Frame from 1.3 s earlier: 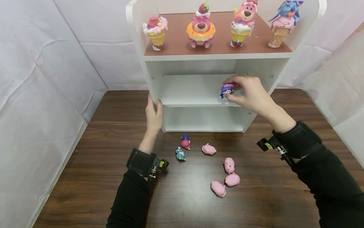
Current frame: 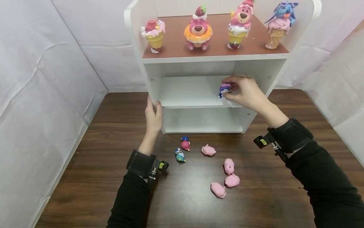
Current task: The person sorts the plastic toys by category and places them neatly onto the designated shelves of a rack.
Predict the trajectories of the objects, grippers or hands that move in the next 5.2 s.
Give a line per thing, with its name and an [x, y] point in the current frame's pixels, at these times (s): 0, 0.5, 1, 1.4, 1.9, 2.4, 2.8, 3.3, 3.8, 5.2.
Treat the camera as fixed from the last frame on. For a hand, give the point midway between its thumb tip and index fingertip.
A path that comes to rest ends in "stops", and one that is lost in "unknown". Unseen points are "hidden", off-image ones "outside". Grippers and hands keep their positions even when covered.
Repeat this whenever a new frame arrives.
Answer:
left hand: [154, 95] [154, 95] [154, 95] [154, 95] [154, 95] [154, 95] [154, 97] [158, 117] [180, 148] [182, 158]
right hand: [224, 88] [236, 82] [270, 87] [273, 93] [261, 94] stops

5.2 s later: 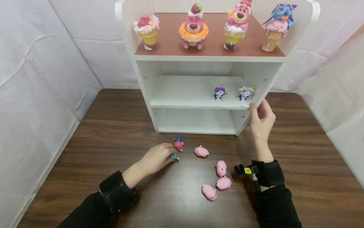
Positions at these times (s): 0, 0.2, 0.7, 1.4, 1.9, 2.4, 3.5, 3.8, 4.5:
teal-haired cow figurine: [175, 156] [174, 154] [169, 152] [168, 153] [168, 152] [168, 153] [168, 154] [168, 154] [172, 144]
left hand: [175, 159] [174, 156] [169, 151] [169, 153] [169, 152] [169, 155] [168, 154] [169, 155] [174, 144]

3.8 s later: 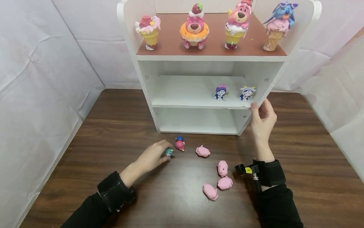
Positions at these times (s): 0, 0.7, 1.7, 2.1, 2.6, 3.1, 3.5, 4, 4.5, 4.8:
teal-haired cow figurine: [169, 153] [173, 143] [187, 100] [191, 93] stops
left hand: [170, 155] [175, 144] [190, 98] [193, 91] [194, 88] [193, 86] [185, 94] [190, 132] [184, 146] [180, 145]

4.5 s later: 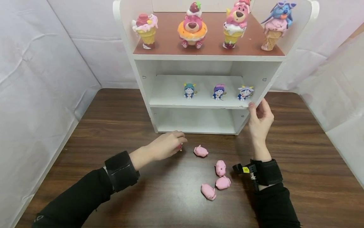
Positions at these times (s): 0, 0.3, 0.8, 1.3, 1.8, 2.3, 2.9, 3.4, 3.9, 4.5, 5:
red-haired cow figurine: [180, 146] [180, 146] [181, 147] [182, 148] [181, 144] [180, 144] [181, 145] [181, 145] [177, 137] [168, 112] [166, 98]
left hand: [182, 146] [178, 145] [179, 147] [180, 149] [181, 145] [180, 143] [182, 146] [180, 147] [175, 138] [167, 108] [163, 96]

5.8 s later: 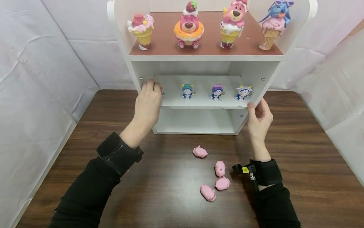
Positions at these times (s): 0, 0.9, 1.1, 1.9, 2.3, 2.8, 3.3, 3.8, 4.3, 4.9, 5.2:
pink toy pig: [200, 152] [200, 152] [200, 152] [200, 152] [200, 152] [203, 153] [201, 152] [188, 139] [176, 127] hidden hidden
left hand: [155, 90] [156, 87] [161, 89] [194, 129] [201, 146] [202, 155] [198, 152] [185, 143] [173, 133] [166, 125] [165, 125]

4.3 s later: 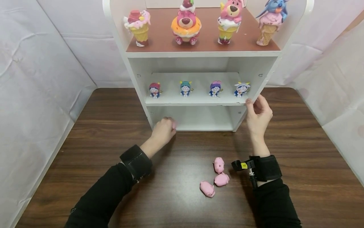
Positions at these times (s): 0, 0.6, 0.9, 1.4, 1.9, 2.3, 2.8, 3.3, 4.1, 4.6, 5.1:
pink toy pig: [174, 125] hidden hidden hidden [164, 121] stops
pink toy pig: [208, 189] [208, 189] [208, 189] [208, 189] [208, 189] [208, 189] [208, 187] [206, 185] [192, 152] stops
left hand: [172, 131] [165, 123] [164, 123] [165, 119] [189, 138] [209, 169] [214, 188] [207, 190] [193, 152] stops

